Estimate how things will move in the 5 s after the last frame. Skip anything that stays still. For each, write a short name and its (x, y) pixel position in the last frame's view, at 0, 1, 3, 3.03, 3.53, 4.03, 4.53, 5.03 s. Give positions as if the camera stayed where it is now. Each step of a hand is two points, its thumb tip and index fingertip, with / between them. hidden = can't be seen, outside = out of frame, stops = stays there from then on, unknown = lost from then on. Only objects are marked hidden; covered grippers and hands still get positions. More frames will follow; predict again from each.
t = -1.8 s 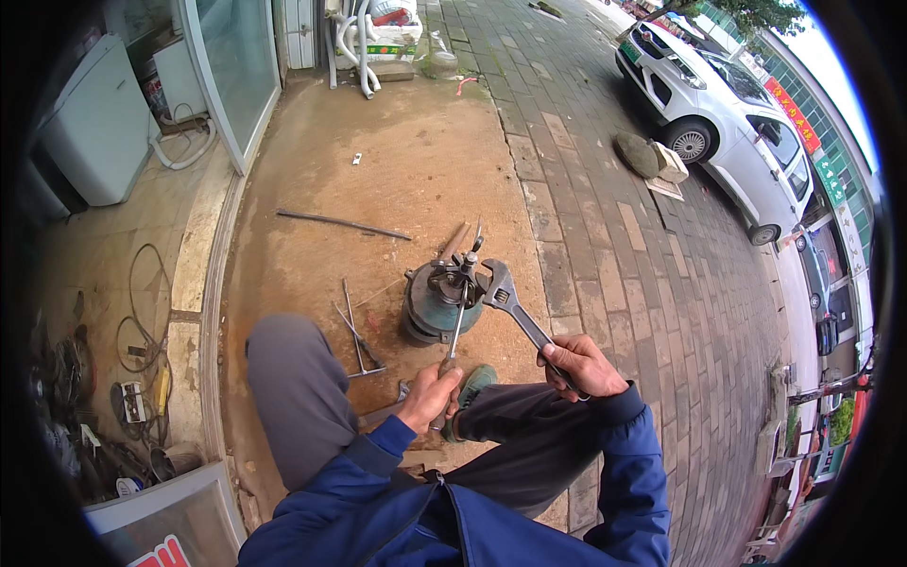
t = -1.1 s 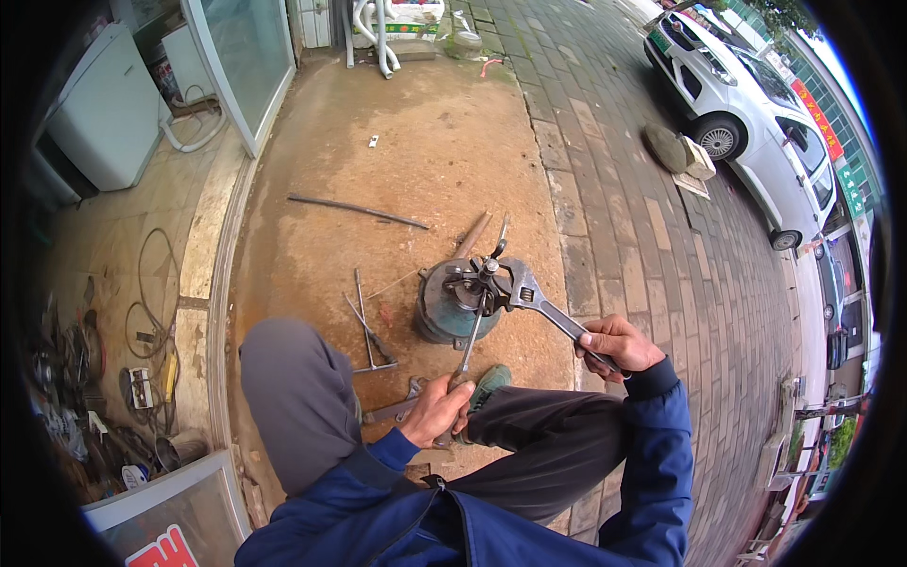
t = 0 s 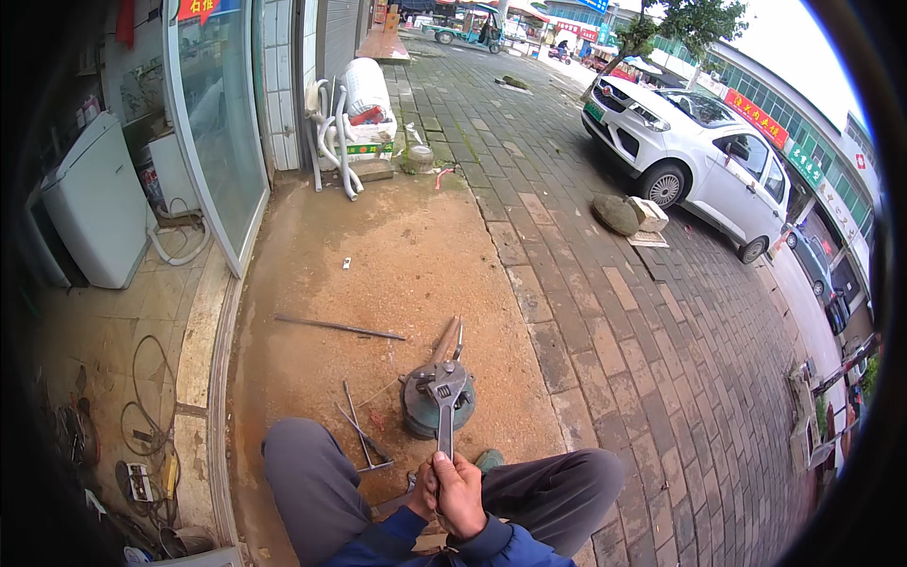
silver adjustable wrench: (446, 421) (508, 393) (512, 390) (512, 390) (497, 398) (439, 423) (502, 424) (510, 388)
right hand: (437, 453)/(431, 468) (530, 401)/(535, 419) (535, 400)/(541, 416) (534, 399)/(540, 415) (522, 412)/(529, 425) (432, 454)/(427, 470) (520, 446)/(517, 466) (531, 394)/(539, 412)

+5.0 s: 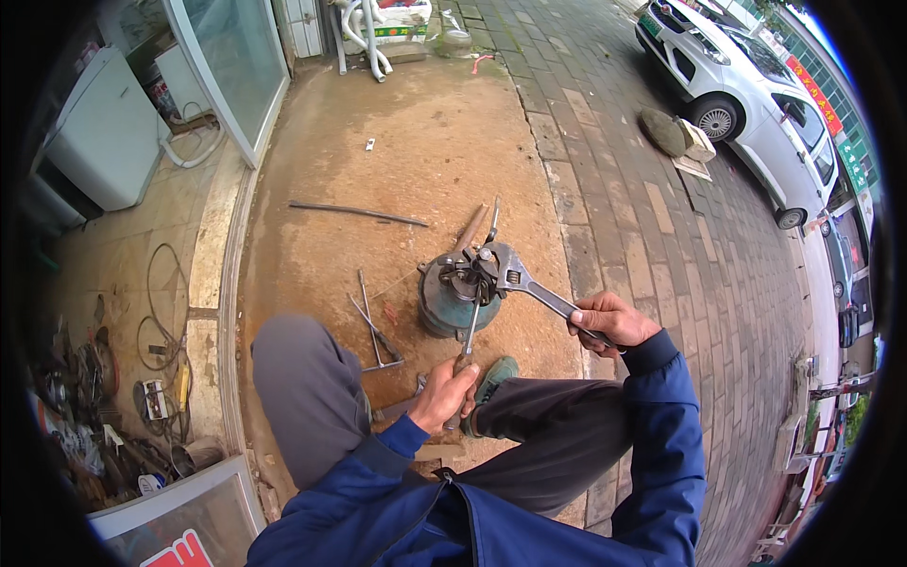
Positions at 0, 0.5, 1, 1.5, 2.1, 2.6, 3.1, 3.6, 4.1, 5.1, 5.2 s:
silver adjustable wrench: (550, 299) (536, 309) (461, 332) (547, 320) (552, 294) (492, 325) (507, 350) (547, 301) (535, 311) (549, 330) (551, 317)
right hand: (574, 311)/(578, 334) (561, 332)/(564, 348) (453, 371)/(446, 387) (574, 349)/(569, 373) (575, 313)/(581, 330) (492, 361)/(483, 379) (511, 384)/(496, 401) (570, 316)/(572, 339) (557, 335)/(558, 354) (569, 357)/(561, 380) (573, 341)/(567, 365)

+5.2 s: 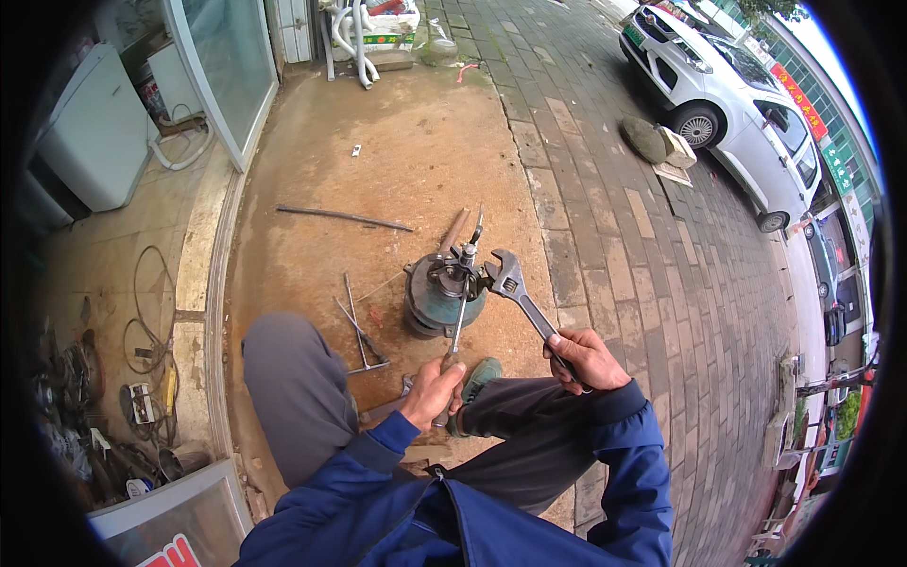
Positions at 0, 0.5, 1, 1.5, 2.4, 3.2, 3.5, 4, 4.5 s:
silver adjustable wrench: (533, 313) (536, 290) (522, 304) (455, 325) (532, 283) (451, 328) (477, 352) (534, 306) (525, 297)
right hand: (555, 335)/(550, 359) (559, 300)/(563, 322) (546, 316)/(548, 339) (452, 358)/(438, 371) (557, 296)/(563, 318) (436, 358)/(425, 373) (476, 381)/(465, 396) (555, 324)/(555, 349) (544, 309)/(551, 331)

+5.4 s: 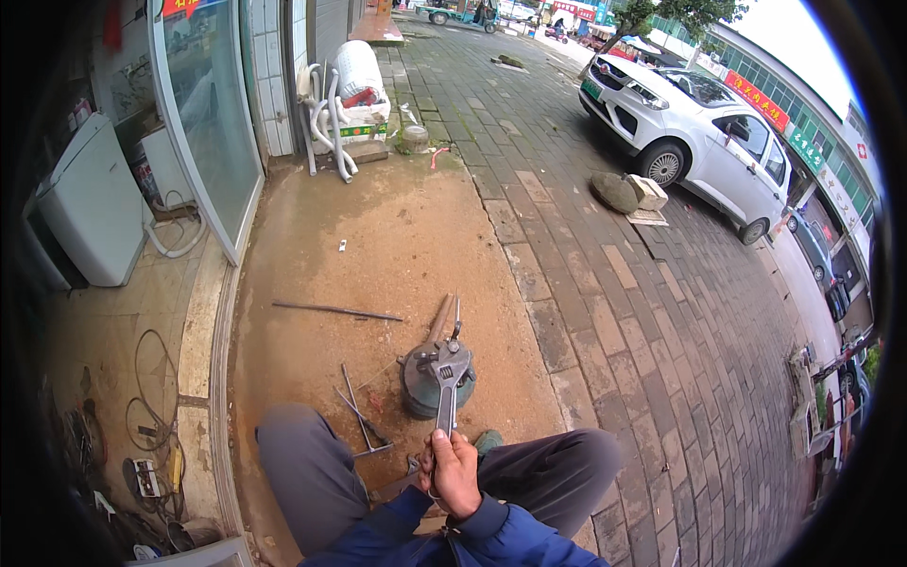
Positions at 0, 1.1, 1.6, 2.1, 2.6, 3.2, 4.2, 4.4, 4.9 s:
silver adjustable wrench: (446, 407) (510, 373) (454, 406) (487, 418) (518, 375) (501, 377) (493, 420) (509, 395) (505, 367)
right hand: (437, 431)/(428, 444) (528, 382)/(538, 399) (444, 434)/(435, 447) (495, 442)/(489, 459) (538, 384)/(542, 403) (518, 387)/(528, 405) (499, 438)/(491, 457) (525, 410)/(527, 431) (524, 376)/(534, 395)

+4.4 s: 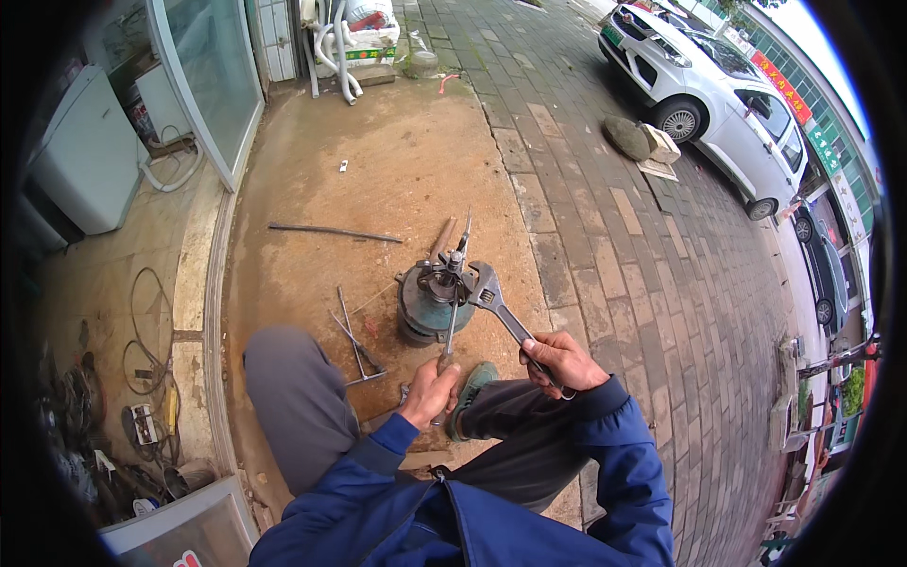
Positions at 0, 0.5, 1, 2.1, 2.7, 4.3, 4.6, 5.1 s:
silver adjustable wrench: (512, 323) (509, 291) (459, 328) (507, 291) (445, 326) (486, 321) (433, 323) (510, 316)
left hand: (458, 366)/(455, 376) (458, 370)/(453, 381) (461, 363)/(463, 379) (459, 367)/(455, 380) (473, 363)/(474, 376) (464, 362)/(464, 376) stops
right hand: (527, 341)/(527, 364) (529, 303)/(538, 325) (460, 351)/(448, 368) (530, 302)/(536, 325) (447, 353)/(433, 367) (490, 343)/(488, 363) (426, 351)/(416, 366) (525, 337)/(526, 360)

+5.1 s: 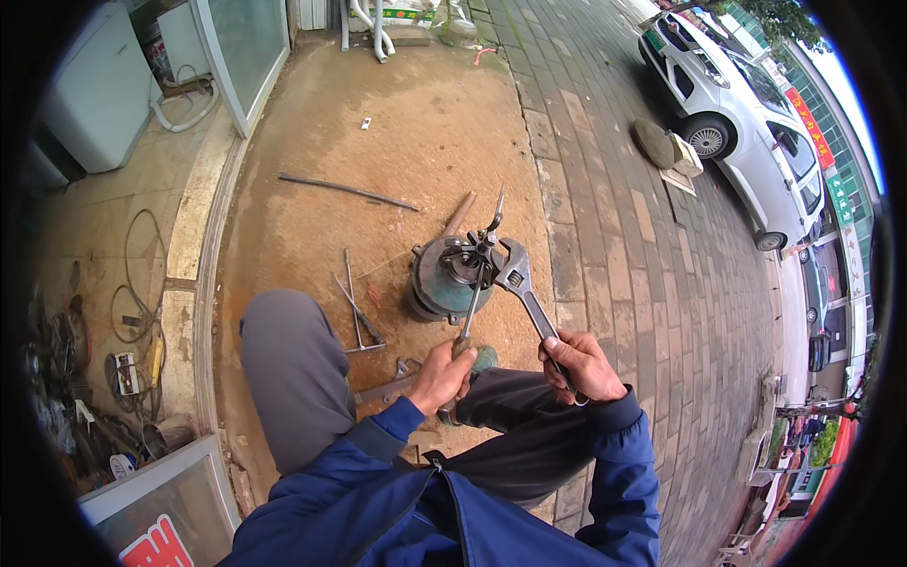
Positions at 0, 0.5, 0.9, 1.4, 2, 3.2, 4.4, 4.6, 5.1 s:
silver adjustable wrench: (537, 313) (536, 295) (470, 318) (521, 339) (546, 291) (541, 331) (475, 320) (454, 309) (537, 318)
right hand: (550, 338)/(546, 361) (554, 316)/(555, 336) (469, 346)/(457, 363) (523, 367)/(514, 385) (564, 307)/(566, 327) (550, 361)/(542, 380) (470, 345)/(457, 360) (447, 337)/(434, 352) (550, 344)/(543, 365)

